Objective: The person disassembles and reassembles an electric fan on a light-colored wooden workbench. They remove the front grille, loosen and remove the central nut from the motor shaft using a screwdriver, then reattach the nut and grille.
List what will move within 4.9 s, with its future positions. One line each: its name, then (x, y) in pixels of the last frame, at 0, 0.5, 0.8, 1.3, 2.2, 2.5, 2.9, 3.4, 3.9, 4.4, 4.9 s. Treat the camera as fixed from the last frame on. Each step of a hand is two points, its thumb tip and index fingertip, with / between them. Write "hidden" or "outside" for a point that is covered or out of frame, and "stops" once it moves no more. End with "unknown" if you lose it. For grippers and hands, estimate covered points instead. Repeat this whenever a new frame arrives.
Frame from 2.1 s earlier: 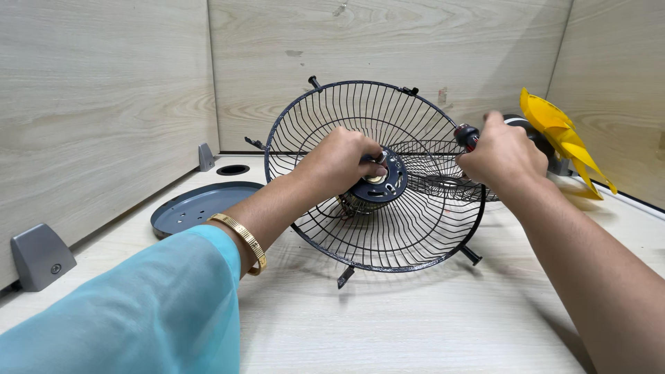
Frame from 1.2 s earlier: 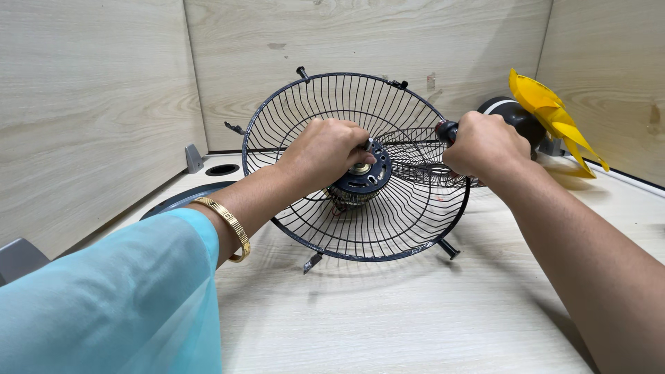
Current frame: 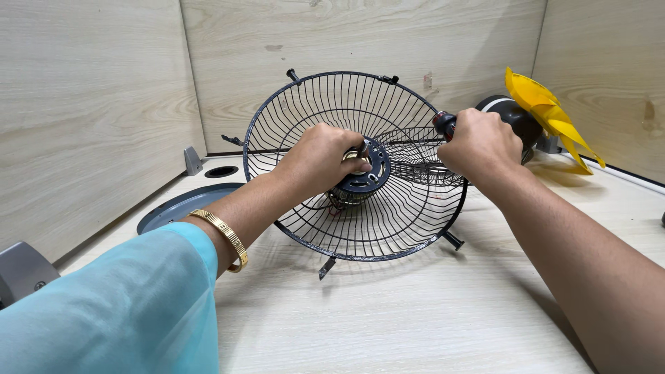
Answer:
red and black screwdriver: (447, 126) (448, 128) (446, 130) (396, 148) (382, 131) (373, 137) (368, 144) (375, 150) (374, 156) stops
left hand: (371, 171)/(363, 155) (371, 182)/(363, 154) (372, 182)/(364, 156) (369, 179)/(364, 157) (365, 178)/(364, 148) (364, 177)/(355, 144) (360, 172)/(356, 126) (354, 168)/(357, 114) (223, 110)/(224, 101) (236, 223)/(231, 213) (252, 210)/(246, 206)
right hand: (460, 154)/(463, 150) (457, 154)/(462, 151) (455, 152)/(461, 143) (380, 183)/(395, 159) (362, 159)/(371, 138) (359, 159)/(369, 135) (357, 171)/(361, 139) (376, 184)/(358, 140) (381, 187)/(358, 141) stops

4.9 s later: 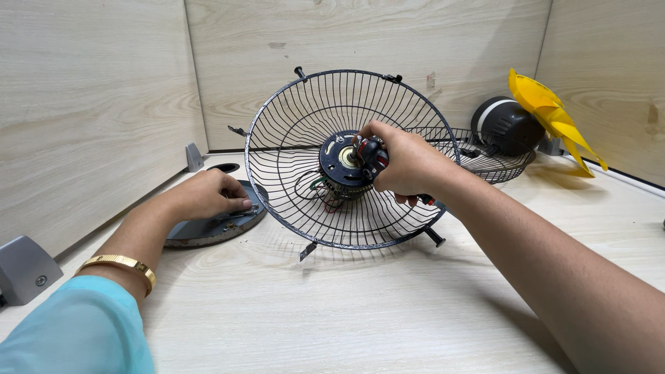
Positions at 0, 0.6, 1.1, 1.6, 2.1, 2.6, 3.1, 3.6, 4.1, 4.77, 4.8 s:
red and black screwdriver: (376, 157) (377, 157) (374, 157) (371, 160) (407, 141) (389, 154) (379, 161) (408, 170) (406, 168) (423, 173) (422, 173)
small metal screw: (250, 209) (224, 174) (345, 156) (331, 147) (374, 140) hidden hidden hidden hidden hidden hidden
left hand: (252, 207)/(246, 204) (226, 168)/(221, 167) (344, 154)/(341, 156) (334, 147)/(334, 144) (360, 174)/(364, 143) (359, 176)/(357, 153) (360, 177)/(361, 149) (362, 175)/(360, 147) (362, 175)/(364, 148) (358, 176)/(369, 146) (358, 176)/(369, 146)
right hand: (379, 190)/(361, 138) (375, 191)/(361, 140) (341, 170)/(346, 151) (346, 172)/(351, 160) (372, 151)/(382, 146) (374, 171)/(374, 157) (365, 179)/(368, 152) (359, 176)/(371, 164) (367, 173)/(370, 162) (367, 164)/(377, 164) (367, 164)/(376, 164)

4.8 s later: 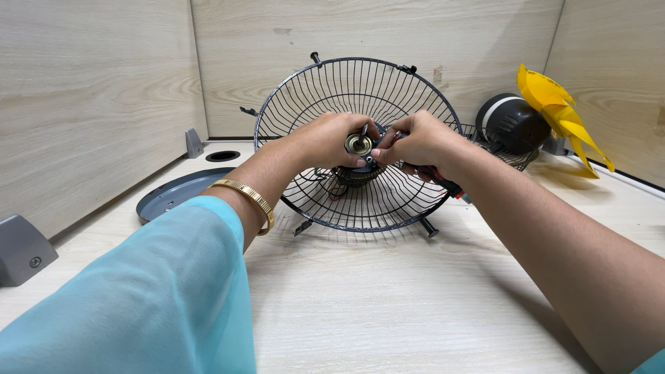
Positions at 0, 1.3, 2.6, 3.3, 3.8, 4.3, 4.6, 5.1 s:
red and black screwdriver: (428, 169) (444, 116) (408, 79) (378, 78) (367, 74) (371, 73) (382, 67) (368, 72)
right hand: (372, 158)/(381, 159) (433, 55)/(419, 53) (396, 50)/(409, 22) (370, 59)/(355, 31) (359, 58)/(348, 10) (360, 54)/(365, 19) (370, 44)/(386, 16) (368, 59)/(360, 24)

